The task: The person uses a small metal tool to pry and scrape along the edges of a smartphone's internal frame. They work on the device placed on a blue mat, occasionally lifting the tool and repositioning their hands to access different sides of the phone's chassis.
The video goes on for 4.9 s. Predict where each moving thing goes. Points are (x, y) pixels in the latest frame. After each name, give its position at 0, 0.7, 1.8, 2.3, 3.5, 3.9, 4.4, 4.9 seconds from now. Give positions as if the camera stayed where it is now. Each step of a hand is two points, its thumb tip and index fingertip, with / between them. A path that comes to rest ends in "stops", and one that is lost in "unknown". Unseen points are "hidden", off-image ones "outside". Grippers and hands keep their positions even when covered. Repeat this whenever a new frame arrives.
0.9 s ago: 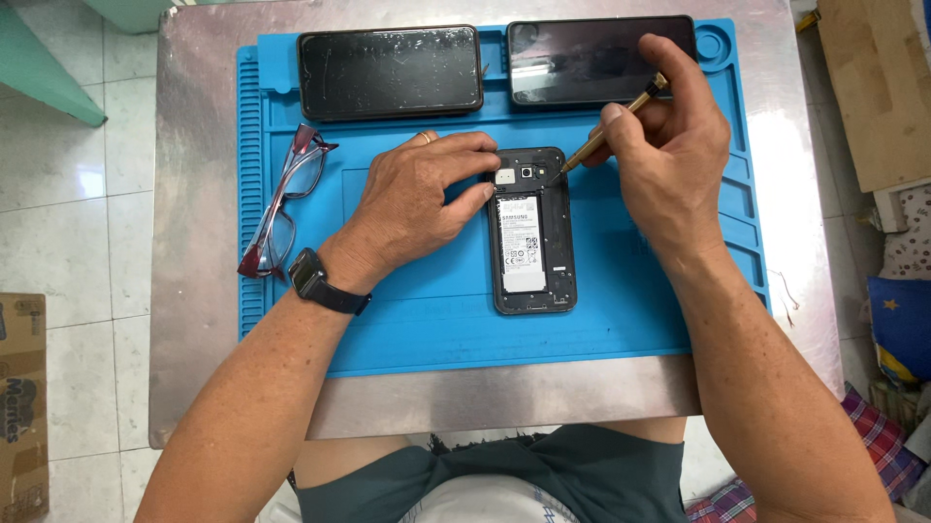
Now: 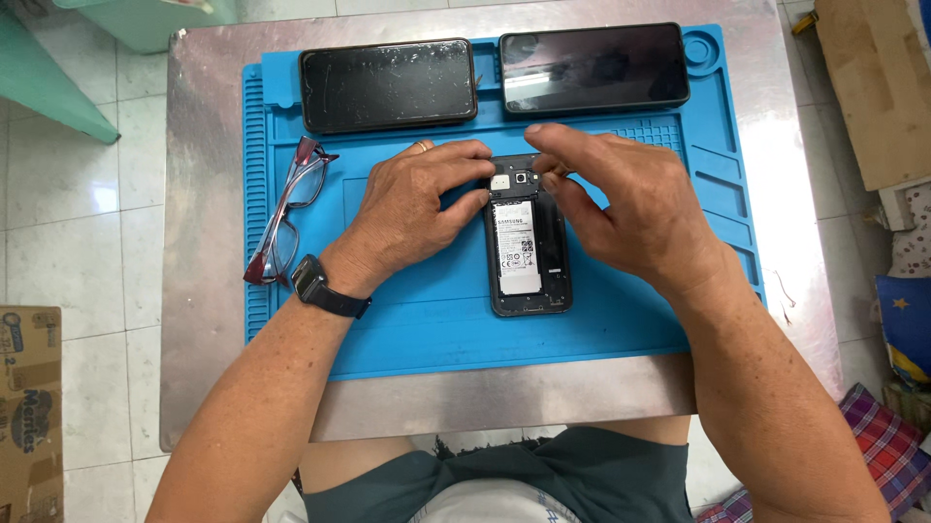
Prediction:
small gold metal screwdriver: (554, 169) hidden (551, 144) (548, 142) (544, 148) (544, 158) (551, 139) (561, 130)
right hand: (553, 175)/(536, 139) (535, 166)/(517, 122) (545, 155)/(531, 97) (538, 147)/(526, 101) (530, 158)/(515, 96) (537, 163)/(510, 106) (540, 154)/(522, 89) (546, 141)/(537, 73)

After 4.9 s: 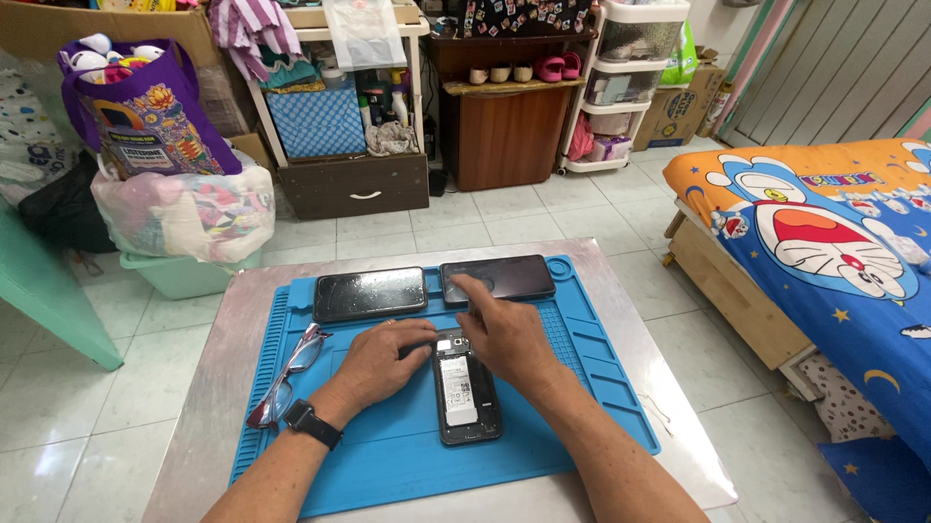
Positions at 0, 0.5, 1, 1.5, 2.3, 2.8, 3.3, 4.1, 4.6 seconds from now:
right hand: (466, 316)/(453, 278) (466, 318)/(455, 278) (465, 318)/(450, 284) (464, 316)/(451, 280) (454, 318)/(454, 280) (458, 319)/(439, 292) (454, 317)/(448, 287) (462, 324)/(442, 288) (471, 320)/(454, 279)

